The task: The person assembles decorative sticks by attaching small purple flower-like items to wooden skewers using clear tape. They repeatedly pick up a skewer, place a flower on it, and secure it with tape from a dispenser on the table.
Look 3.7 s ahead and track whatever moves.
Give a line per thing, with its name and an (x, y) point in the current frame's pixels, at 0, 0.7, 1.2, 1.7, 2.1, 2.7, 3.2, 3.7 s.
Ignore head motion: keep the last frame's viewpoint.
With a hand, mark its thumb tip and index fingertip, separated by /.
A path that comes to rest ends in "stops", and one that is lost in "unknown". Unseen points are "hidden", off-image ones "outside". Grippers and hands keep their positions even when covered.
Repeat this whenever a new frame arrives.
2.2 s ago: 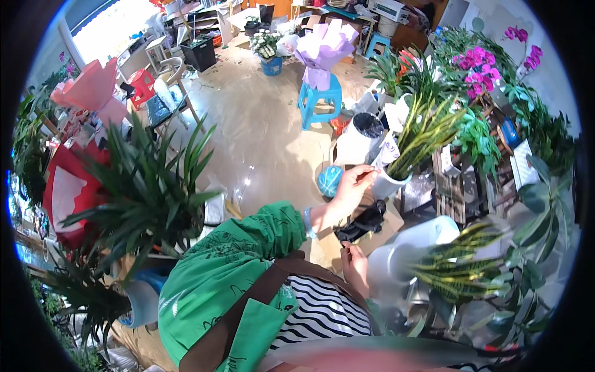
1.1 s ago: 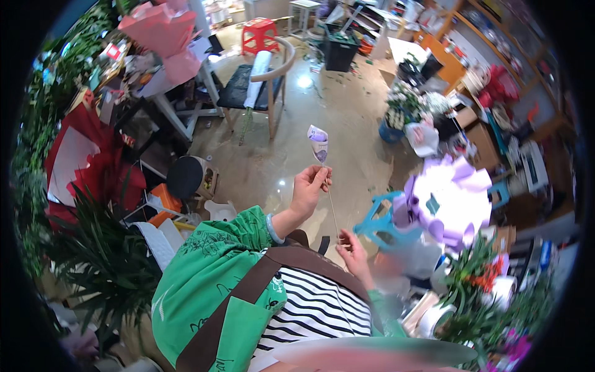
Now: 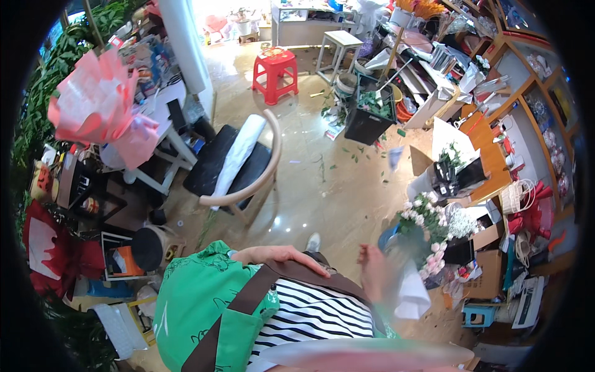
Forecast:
finished banknote-wrapped flower on a skewer: (394, 164) (331, 84) (303, 36) (314, 6) (329, 5) outside (347, 3) (348, 6)
left hand: (301, 259)/(328, 276) (356, 140)/(356, 151) (321, 67)/(325, 74) (319, 47)/(321, 53) (309, 46)/(309, 49) (298, 26)/(297, 29) (290, 41)/(291, 43) (306, 42)/(305, 44)
right hand: (370, 246)/(361, 246) (370, 125)/(362, 130) (340, 59)/(335, 64) (343, 25)/(340, 26) (342, 21)/(338, 23) (350, 9)/(348, 10) (352, 9)/(351, 12) (353, 13)/(351, 15)

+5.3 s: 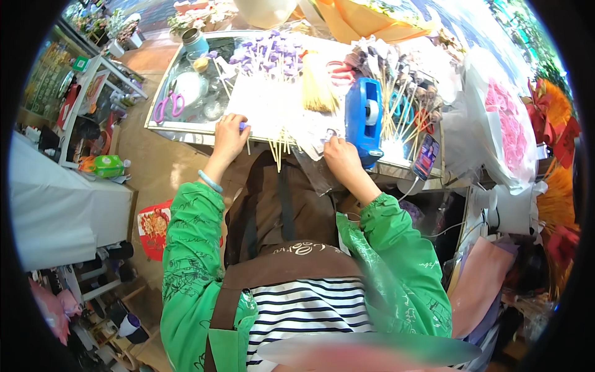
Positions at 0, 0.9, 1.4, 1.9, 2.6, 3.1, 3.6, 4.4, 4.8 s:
wooden skewer with purple flower head: (243, 126) (200, 78) (187, 171) (304, 165) (301, 169) (319, 169) (343, 182) (338, 191) (345, 186)
purple five-yuan banknote: (321, 135) (321, 135) (333, 156) (317, 172) (317, 176) (329, 167) (331, 182) (342, 188) (353, 183)
left hand: (249, 128)/(245, 121) (214, 77)/(205, 69) (225, 171)/(234, 158) (319, 176)/(316, 169) (321, 180)/(317, 164) (333, 183)/(333, 170) (328, 184)/(331, 174) (329, 192)/(337, 177) (330, 193)/(344, 174)
right hand: (330, 153)/(331, 150) (329, 154)/(331, 153) (345, 172)/(347, 175) (345, 202)/(343, 195) (428, 166)/(434, 155) (349, 199)/(348, 188) (352, 215)/(349, 203) (350, 186)/(357, 175) (349, 178)/(360, 161)

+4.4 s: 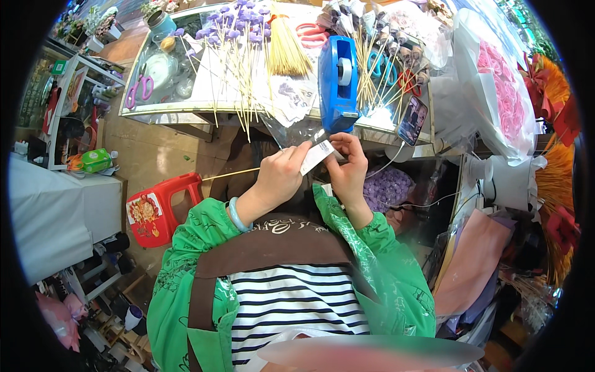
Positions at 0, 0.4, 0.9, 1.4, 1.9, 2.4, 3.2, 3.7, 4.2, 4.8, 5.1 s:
wooden skewer with purple flower head: (311, 159) (317, 153) (321, 146) (318, 145) (322, 134) (320, 136) (321, 150) (301, 107) (307, 108) (310, 120) (300, 114)
purple five-yuan banknote: (316, 155) (328, 149) (317, 141) (311, 141) (316, 133) (315, 135) (318, 151) (301, 107) (306, 108) (308, 119) (299, 112)
left hand: (301, 160)/(309, 144) (303, 161)/(316, 139) (301, 150)/(313, 146) (299, 150)/(304, 141) (298, 149)/(297, 145) (293, 148)/(299, 140) (297, 152)/(301, 149) (285, 128)/(284, 122) (284, 129)/(285, 124) (284, 141)/(287, 131) (278, 134)/(279, 127)
right hand: (324, 152)/(331, 140) (323, 143)/(334, 125) (336, 143)/(328, 139) (323, 136)/(322, 141) (326, 129)/(324, 131) (325, 130)/(321, 134) (323, 140)/(315, 138) (292, 139)/(293, 135) (291, 133)/(292, 135) (292, 139)/(289, 136) (289, 140)/(287, 134)

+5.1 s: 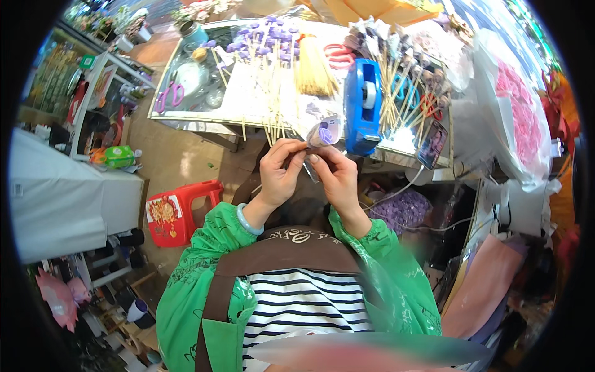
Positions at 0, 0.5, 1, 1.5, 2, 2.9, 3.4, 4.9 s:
wooden skewer with purple flower head: (324, 134) (309, 127) (305, 131) (361, 133) (363, 134) (324, 139) (329, 134) (329, 130)
purple five-yuan banknote: (324, 132) (310, 125) (307, 129) (363, 131) (364, 133) (327, 137) (331, 132) (330, 127)
left hand: (303, 152)/(305, 145) (296, 145)/(297, 135) (290, 150)/(291, 141) (339, 152)/(341, 142) (341, 154)/(342, 146) (309, 164)/(311, 154) (312, 156)/(315, 144) (306, 157)/(312, 145)
right hand: (313, 159)/(311, 153) (329, 135)/(333, 123) (322, 138)/(320, 132) (378, 134)/(381, 123) (375, 115)/(378, 99) (383, 100)/(385, 88) (364, 146)/(367, 137) (311, 154)/(317, 156)

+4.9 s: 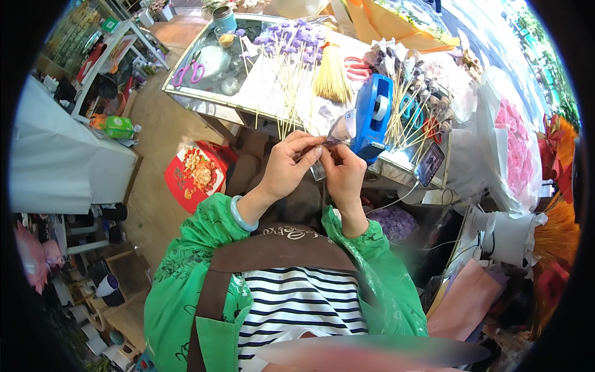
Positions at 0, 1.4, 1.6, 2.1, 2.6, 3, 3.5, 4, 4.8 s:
wooden skewer with purple flower head: (342, 129) (348, 125) (346, 123) (335, 164) (331, 203) (334, 139) (340, 128) (354, 131) (365, 129)
purple five-yuan banknote: (343, 127) (349, 124) (348, 121) (340, 157) (329, 199) (335, 138) (341, 127) (356, 130) (367, 127)
left hand: (317, 150)/(325, 140) (318, 132)/(321, 129) (320, 130)/(322, 128) (313, 168)/(316, 166) (318, 177)/(320, 176) (313, 146)/(314, 142) (323, 136)/(322, 120) (333, 152)/(334, 147) (335, 151)/(338, 150)
right hand: (321, 150)/(326, 153) (323, 155)/(328, 154) (325, 163)/(330, 162) (328, 178)/(332, 176) (332, 191)/(332, 182) (321, 158)/(326, 156) (333, 151)/(328, 139) (341, 148)/(341, 139) (343, 148)/(338, 140)

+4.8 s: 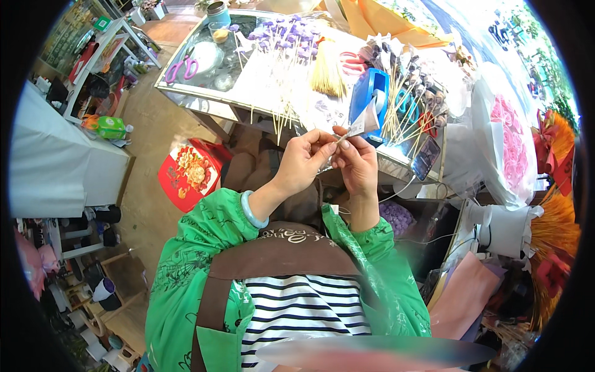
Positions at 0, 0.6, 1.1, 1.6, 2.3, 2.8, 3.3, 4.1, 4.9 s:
wooden skewer with purple flower head: (363, 122) (344, 123) (341, 122) (301, 121) (319, 101) (341, 122) (342, 149) (338, 141) (328, 126)
purple five-yuan banknote: (365, 120) (345, 122) (342, 120) (301, 121) (319, 98) (344, 120) (340, 148) (338, 141) (328, 126)
left hand: (334, 144)/(337, 144) (328, 137)/(332, 133) (323, 131)/(331, 133) (313, 123)/(321, 121) (318, 133)/(326, 132) (323, 143)/(321, 137) (307, 157)/(321, 139) (317, 151)/(322, 153) (310, 143)/(311, 135)
right hand: (342, 141)/(336, 134) (326, 148)/(320, 147) (324, 147)/(321, 144) (328, 146)/(328, 143) (316, 160)/(309, 156) (305, 169)/(303, 164) (357, 136)/(341, 136) (377, 134)/(377, 133) (372, 155)/(374, 156)

